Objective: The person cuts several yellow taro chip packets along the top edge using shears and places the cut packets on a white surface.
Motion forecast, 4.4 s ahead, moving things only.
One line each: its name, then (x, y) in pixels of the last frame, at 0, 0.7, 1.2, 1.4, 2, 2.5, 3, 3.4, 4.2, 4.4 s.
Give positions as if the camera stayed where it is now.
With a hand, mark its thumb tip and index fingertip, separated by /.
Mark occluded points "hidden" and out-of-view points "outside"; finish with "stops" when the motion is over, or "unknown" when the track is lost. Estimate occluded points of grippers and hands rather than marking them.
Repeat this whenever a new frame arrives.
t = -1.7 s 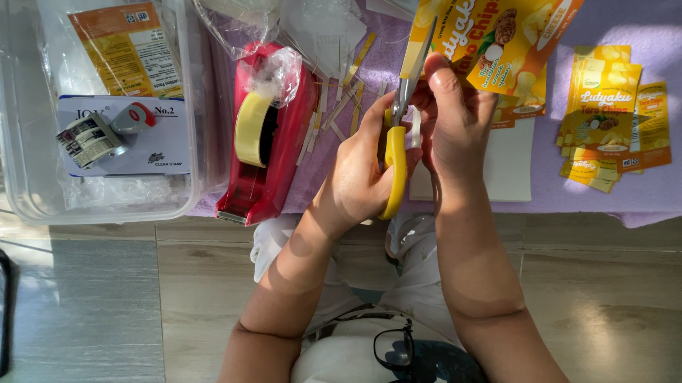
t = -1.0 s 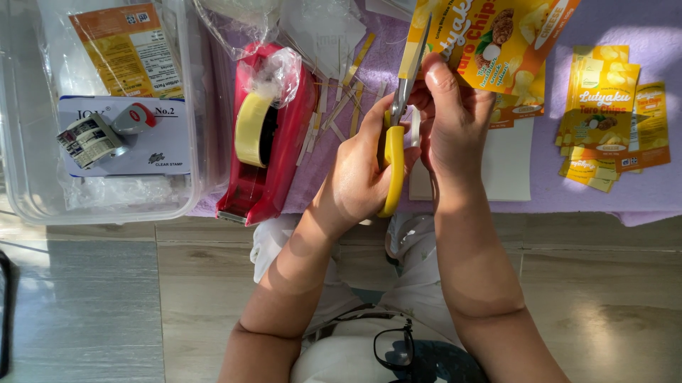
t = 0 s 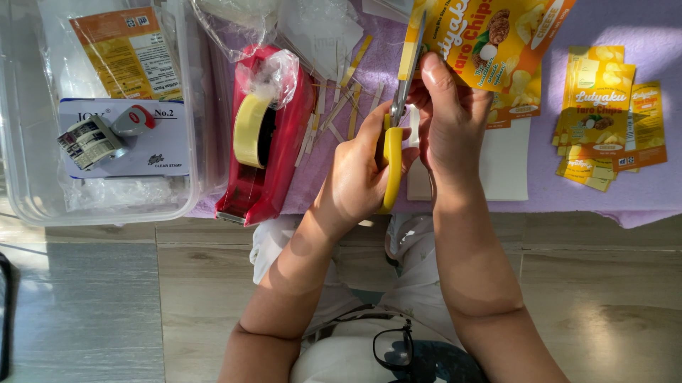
yellow-handled scissors: (395, 120) (387, 112) (387, 113) (381, 112) (369, 110) (368, 104) (367, 100) (369, 100) (350, 99) (328, 96)
yellow taro chips packet: (490, 37) (470, 47) (468, 48) (457, 57) (482, 48) (532, 83) stops
yellow taro chips packet: (599, 109) (599, 109) (599, 109) (599, 109) (599, 109) (599, 109) (600, 106) (613, 102) (449, 106) (434, 98)
left hand: (415, 153)/(395, 104) (409, 149)/(386, 96) (406, 149)/(388, 99) (404, 146)/(388, 95) (398, 135)/(385, 92) (397, 130)/(381, 93) (402, 125)/(382, 91) (398, 125)/(381, 84) (390, 123)/(369, 78) (373, 113)/(350, 71)
right hand: (429, 60)/(428, 48) (411, 74)/(413, 75) (411, 73)/(415, 71) (403, 79)/(405, 83) (435, 58)/(413, 85) (488, 48)/(435, 45) (568, 131)/(633, 106) (584, 130)/(648, 103) (459, 115)/(482, 90) (465, 96)/(473, 67)

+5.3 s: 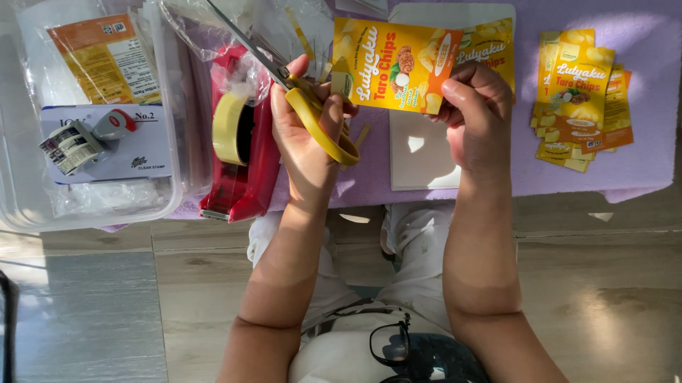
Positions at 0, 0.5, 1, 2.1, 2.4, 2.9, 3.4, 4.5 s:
yellow-handled scissors: (291, 87) (300, 91) (306, 93) (370, 115) stops
yellow taro chips packet: (395, 66) (398, 69) (415, 61) (453, 29) stops
left hand: (336, 96)/(308, 62) (342, 101)/(317, 67) (352, 103)/(325, 69) (388, 147)/(366, 90) stops
right hand: (450, 89)/(449, 93) (426, 97)/(433, 86) (400, 98)/(415, 56) (396, 61)/(397, 68) (396, 63)/(393, 57) (397, 62)/(392, 63) (397, 67)/(394, 62) (392, 60)/(394, 54)

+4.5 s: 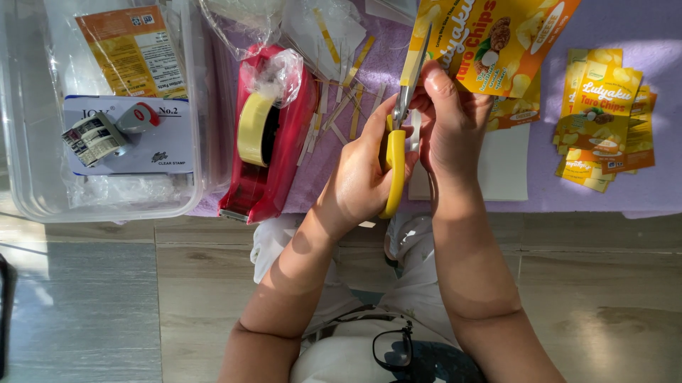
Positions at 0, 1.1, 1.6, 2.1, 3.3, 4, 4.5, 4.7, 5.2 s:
yellow-handled scissors: (397, 124) (399, 125) (401, 125) (390, 118) (386, 116) (373, 106) (368, 98) (359, 92) (341, 91)
yellow taro chips packet: (493, 45) (494, 44) (494, 43) (469, 56) (458, 58) (480, 43) (481, 49) (463, 56) (433, 112)
left hand: (414, 155)/(398, 98) (415, 156)/(403, 102) (415, 156)/(403, 105) (411, 148)/(391, 92) (404, 148)/(387, 100) (402, 135)/(390, 96) (401, 127)/(387, 85) (393, 121)/(375, 75) (381, 110)/(353, 59)
right hand: (429, 69)/(431, 62) (431, 66)/(439, 46) (432, 68)/(440, 51) (406, 80)/(415, 63) (400, 87)/(411, 67) (446, 67)/(418, 70) (435, 76)/(426, 84) (427, 86)/(422, 69) (463, 128)/(464, 137)

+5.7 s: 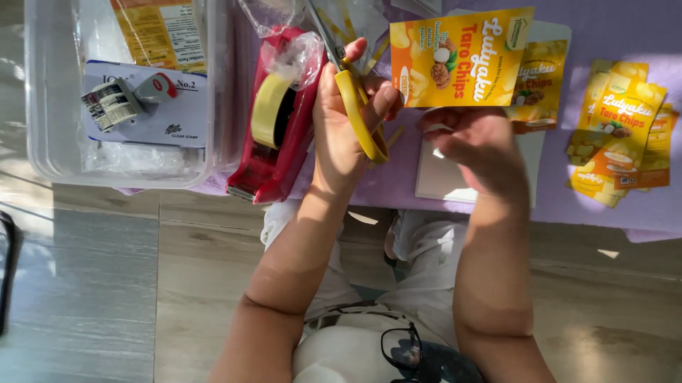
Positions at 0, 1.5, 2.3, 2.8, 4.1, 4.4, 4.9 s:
yellow-handled scissors: (344, 72) (421, 123) (420, 123) (419, 123) (410, 115) stops
yellow taro chips packet: (458, 61) (532, 44) (533, 42) (531, 45) (506, 61) stops
left hand: (393, 88)/(368, 45) (432, 156)/(416, 89) (431, 159)/(414, 89) (430, 157)/(415, 89) (425, 149)/(407, 83) (424, 151)/(407, 85) (424, 151)/(408, 89)
right hand: (439, 144)/(423, 113) (477, 58)/(486, 43) (478, 59)/(479, 48) (477, 60)/(486, 41) (445, 74)/(467, 53) stops

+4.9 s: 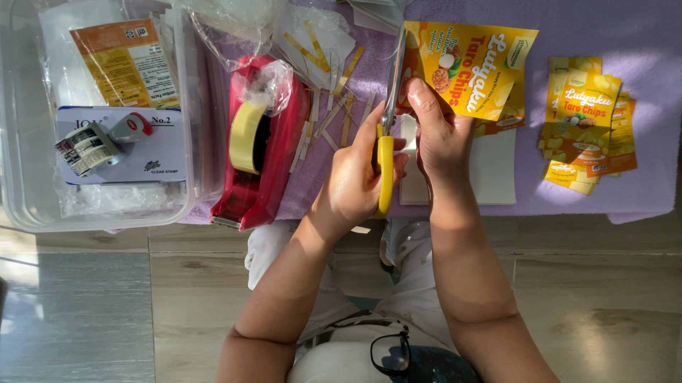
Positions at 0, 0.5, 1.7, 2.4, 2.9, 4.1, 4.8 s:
yellow-handled scissors: (386, 128) (379, 122) (342, 104) (393, 134) stops
yellow taro chips packet: (467, 69) (451, 78) (442, 65) (486, 48) stops
left hand: (403, 160)/(381, 102) (399, 153)/(376, 96) (382, 122)/(352, 70) (406, 166)/(384, 101) (405, 166)/(383, 102) (401, 166)/(384, 105) (405, 167)/(387, 106)
right hand: (413, 84)/(432, 63) (399, 96)/(410, 78) (405, 108)/(413, 115) (439, 82)/(435, 76) (440, 82)/(435, 80) (436, 80)/(448, 61) (436, 79)/(444, 65)

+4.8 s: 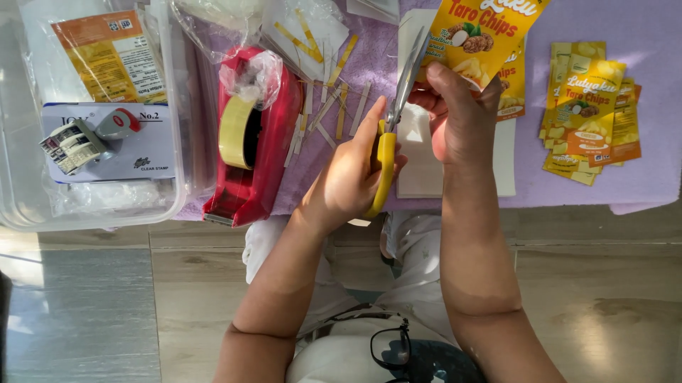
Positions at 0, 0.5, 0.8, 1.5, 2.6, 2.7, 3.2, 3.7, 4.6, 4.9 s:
yellow-handled scissors: (389, 128) (359, 102) (370, 103) (370, 98) (359, 93) (355, 91) (330, 88) (319, 83) (335, 88) (370, 110)
yellow taro chips packet: (482, 34) (490, 45) (528, 70) (507, 69) stops
yellow taro chips packet: (587, 104) (587, 104) (587, 104) (600, 98) (448, 65) (444, 66) (519, 52) (428, 134) (380, 142) (398, 135)
yellow taro chips packet: hidden hidden hidden hidden hidden hidden (413, 82) (405, 81) (436, 103) (476, 42)
left hand: (402, 160)/(382, 98) (383, 134)/(358, 82) (396, 132)/(376, 80) (394, 130)/(367, 78) (395, 123)/(372, 69) (388, 119)/(367, 68) (373, 111)/(348, 63) (373, 105)/(345, 66) (378, 112)/(354, 55) (396, 139)/(376, 74)
right hand: (433, 68)/(441, 54) (449, 75)/(454, 75) (503, 94)/(532, 72) (566, 118)/(620, 98) (452, 85)/(456, 67) (448, 87)/(448, 67) (521, 69)/(522, 60) (437, 100)/(443, 63) (401, 148)/(398, 113) (443, 50)/(430, 65)

